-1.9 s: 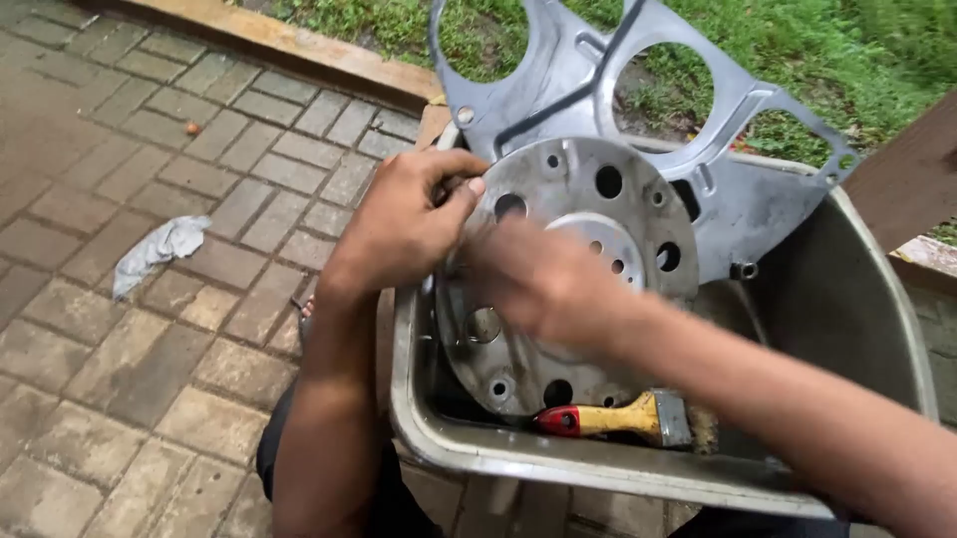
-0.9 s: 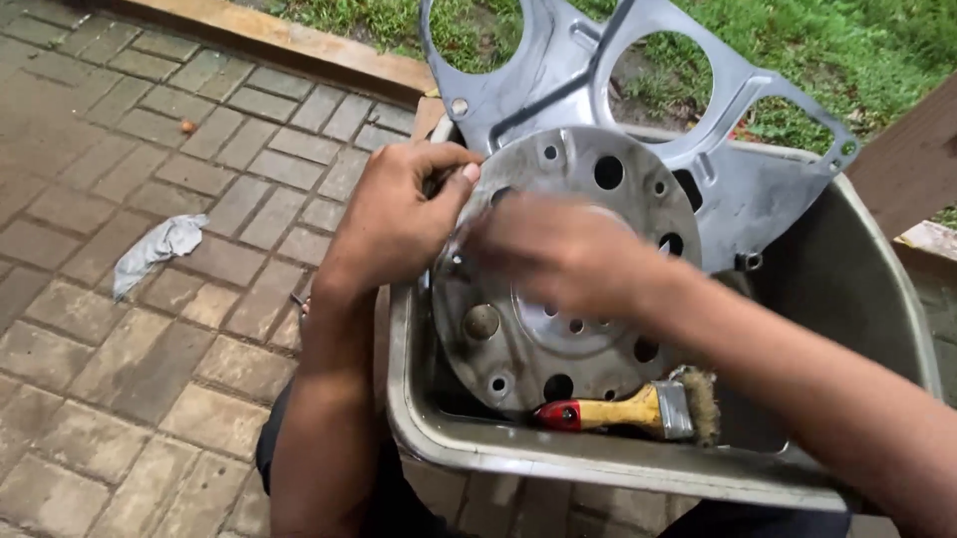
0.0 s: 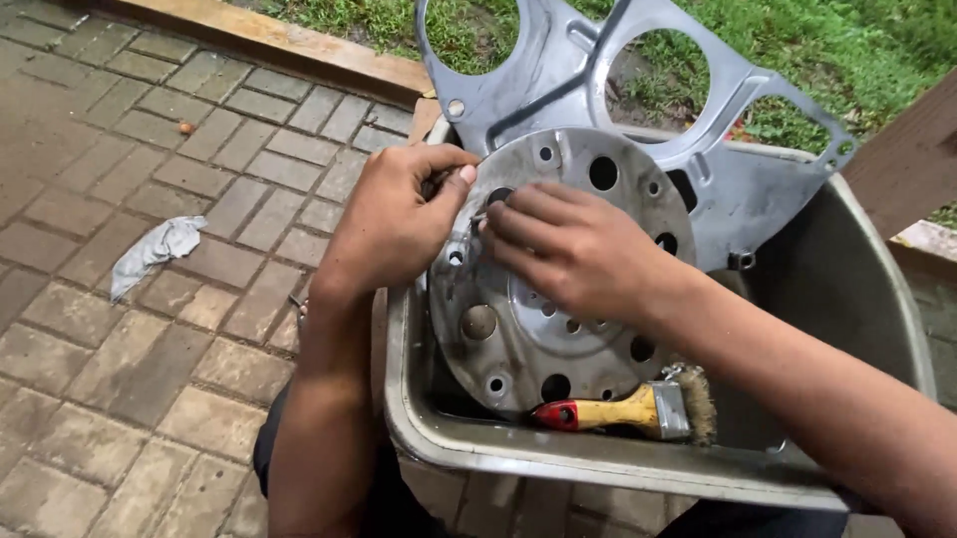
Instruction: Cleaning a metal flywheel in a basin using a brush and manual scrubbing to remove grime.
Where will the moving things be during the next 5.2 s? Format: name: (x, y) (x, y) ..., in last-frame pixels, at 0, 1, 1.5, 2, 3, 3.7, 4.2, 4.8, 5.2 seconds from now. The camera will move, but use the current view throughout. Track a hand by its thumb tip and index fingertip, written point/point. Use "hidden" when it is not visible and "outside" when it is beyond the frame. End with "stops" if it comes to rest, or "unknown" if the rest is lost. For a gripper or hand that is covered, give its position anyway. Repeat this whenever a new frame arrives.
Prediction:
small folded piece of dark sandpaper: (484, 223) (478, 290) (463, 249) (445, 297) (489, 203) (481, 194) (467, 238) stops
left hand: (464, 167)/(489, 178) (460, 171)/(487, 176) (468, 179)/(490, 175) (468, 178)/(490, 172) (466, 199)/(487, 178) (454, 180)/(495, 175) (461, 180)/(487, 174) stops
right hand: (497, 251)/(486, 247) (476, 337)/(472, 331) (458, 296)/(456, 287) (446, 370)/(445, 360) (504, 216)/(496, 217) (493, 206)/(479, 192) (459, 255)/(470, 259) (504, 276)/(464, 266) (501, 267)/(459, 263)

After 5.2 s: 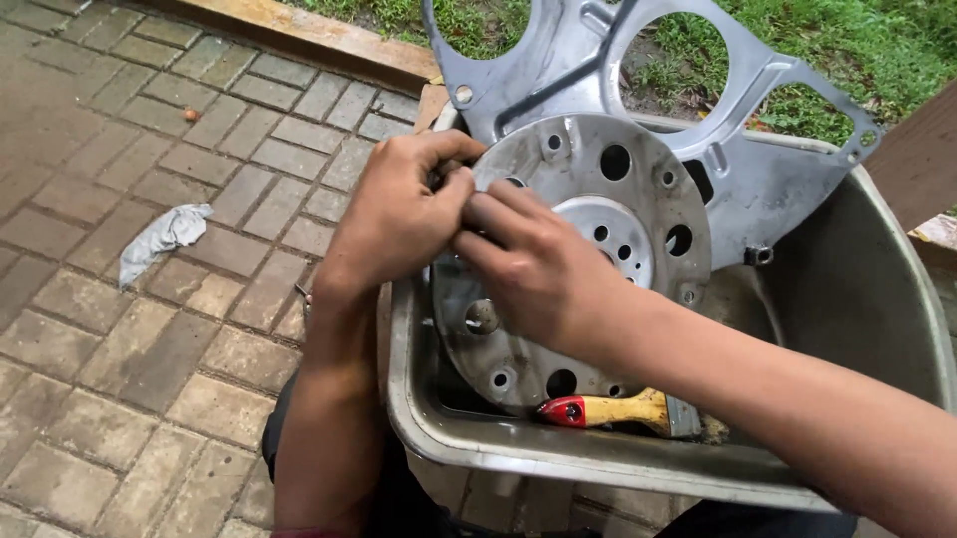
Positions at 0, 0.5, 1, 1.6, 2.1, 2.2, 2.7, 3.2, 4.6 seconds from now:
small folded piece of dark sandpaper: (473, 235) (473, 238) (474, 235) (487, 235) (472, 231) (476, 249) (469, 243) (476, 245) (441, 267)
right hand: (507, 260)/(463, 256) (500, 288)/(464, 273) (511, 258)/(483, 255) (501, 283)/(484, 276) (496, 266)/(472, 245) (511, 302)/(484, 292) (489, 292)/(474, 281) (507, 308)/(498, 297) (461, 278)/(459, 291)

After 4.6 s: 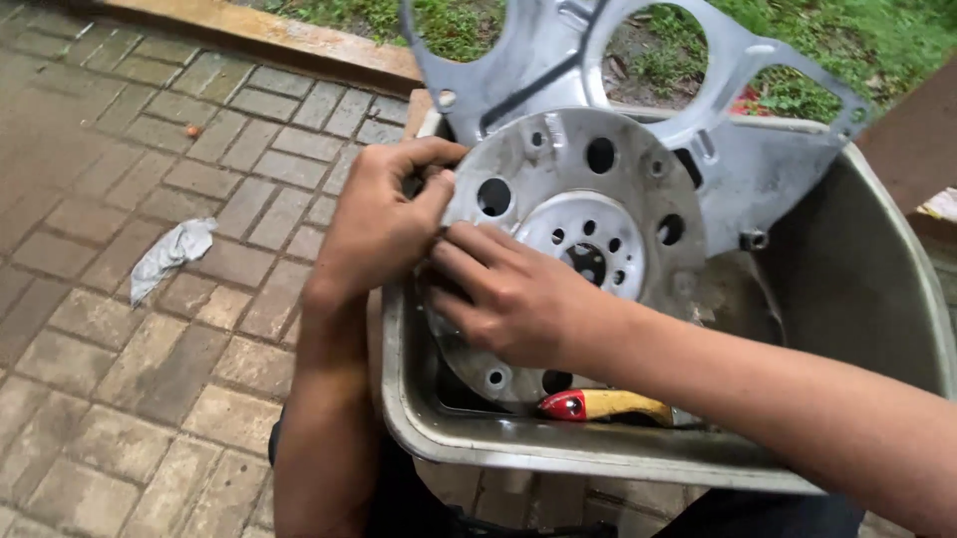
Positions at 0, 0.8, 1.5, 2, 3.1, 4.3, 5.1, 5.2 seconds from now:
small folded piece of dark sandpaper: (431, 269) (521, 211) (520, 220) (519, 235) (503, 234) (538, 162) (556, 142) (555, 154)
right hand: (451, 278)/(451, 291) (535, 269)/(510, 216) (540, 237)/(515, 227) (497, 339)/(509, 336) (506, 218)/(494, 231) (524, 168)/(527, 179) (552, 170)/(551, 142) (545, 209)/(558, 171)

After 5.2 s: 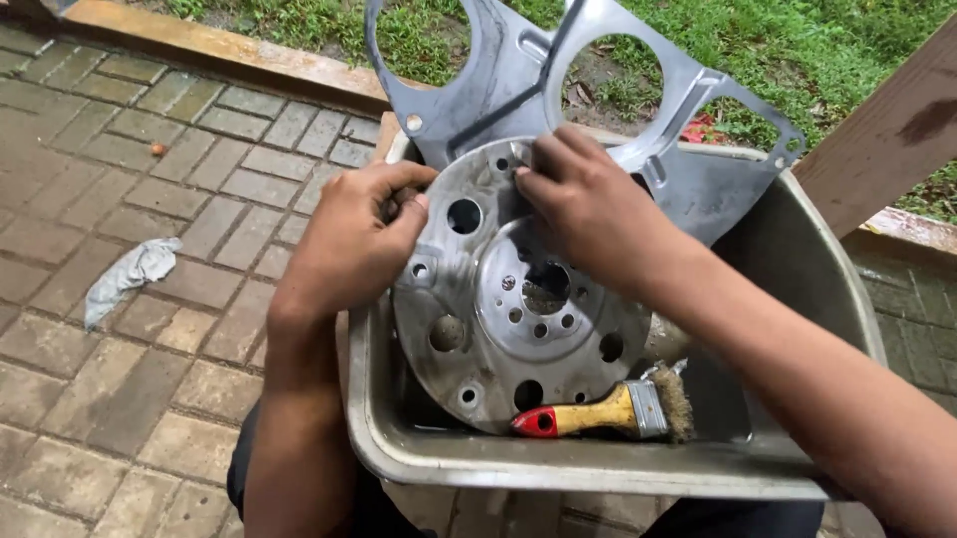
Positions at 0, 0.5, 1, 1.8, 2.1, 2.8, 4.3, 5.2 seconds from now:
small folded piece of dark sandpaper: (520, 176) (510, 154) (497, 171) hidden hidden hidden (665, 325) (605, 177)
left hand: (431, 199)/(448, 180) (429, 201)/(449, 180) (429, 199)/(446, 179) (425, 200)/(445, 182) (427, 200)/(445, 183) (425, 200)/(445, 180) (442, 204)/(441, 180) (445, 214)/(440, 180)
right hand: (511, 228)/(523, 192) (518, 158)/(508, 137) (503, 171)/(500, 169) (477, 203)/(470, 192) (482, 199)/(468, 192) (484, 179)/(465, 190) (689, 342)/(700, 350) (593, 187)/(593, 192)

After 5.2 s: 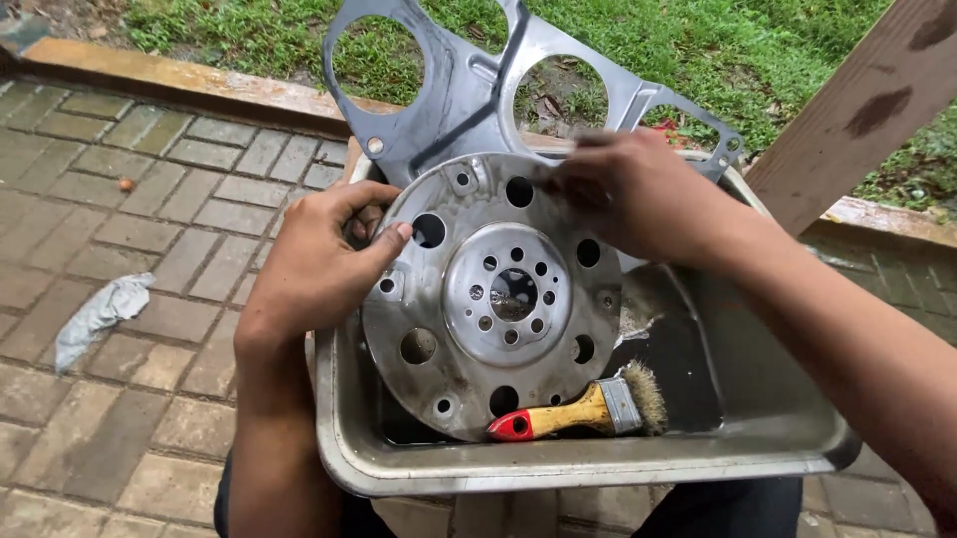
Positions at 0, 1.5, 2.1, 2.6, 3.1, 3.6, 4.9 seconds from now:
small folded piece of dark sandpaper: (559, 185) (461, 204) (470, 217) (513, 162) (530, 160) (534, 192) (547, 181)
right hand: (549, 195)/(550, 200) (483, 222)/(467, 199) (481, 241)/(473, 221) (529, 177)/(514, 170) (545, 172)/(541, 170) (550, 206)/(541, 205) (568, 196)/(552, 185)

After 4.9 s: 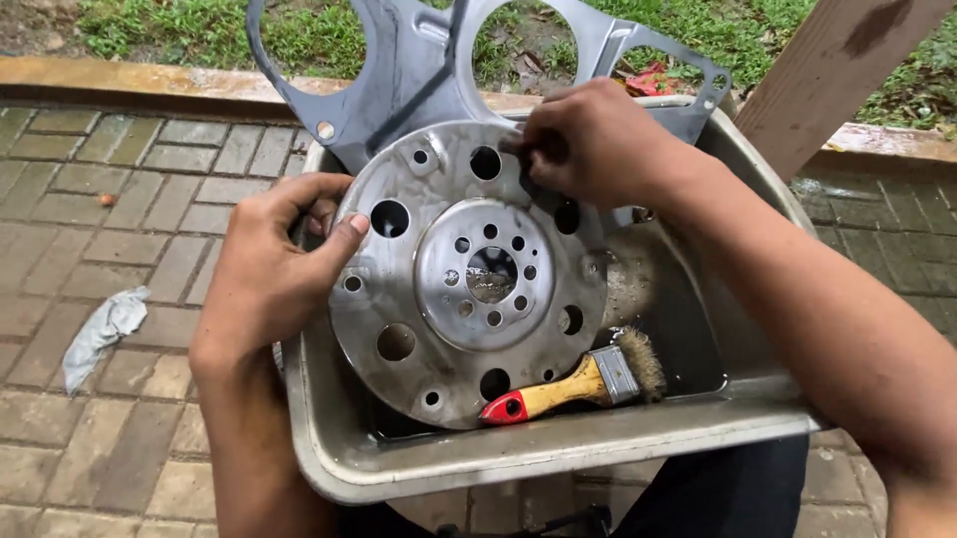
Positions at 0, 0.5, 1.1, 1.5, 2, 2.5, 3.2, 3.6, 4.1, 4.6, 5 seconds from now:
small folded piece of dark sandpaper: (516, 146) (490, 190) (410, 236) (415, 236) (427, 227) (396, 275) (527, 138) (523, 146) (520, 146) (512, 173) (516, 159)
right hand: (539, 161)/(522, 150) (507, 202)/(504, 203) (441, 251)/(402, 244) (406, 329)/(391, 320) (442, 226)/(419, 212) (402, 320)/(389, 318) (550, 154)/(540, 151) (539, 166)/(542, 166) (545, 163)/(549, 167) (527, 180)/(515, 181) (533, 172)/(515, 179)

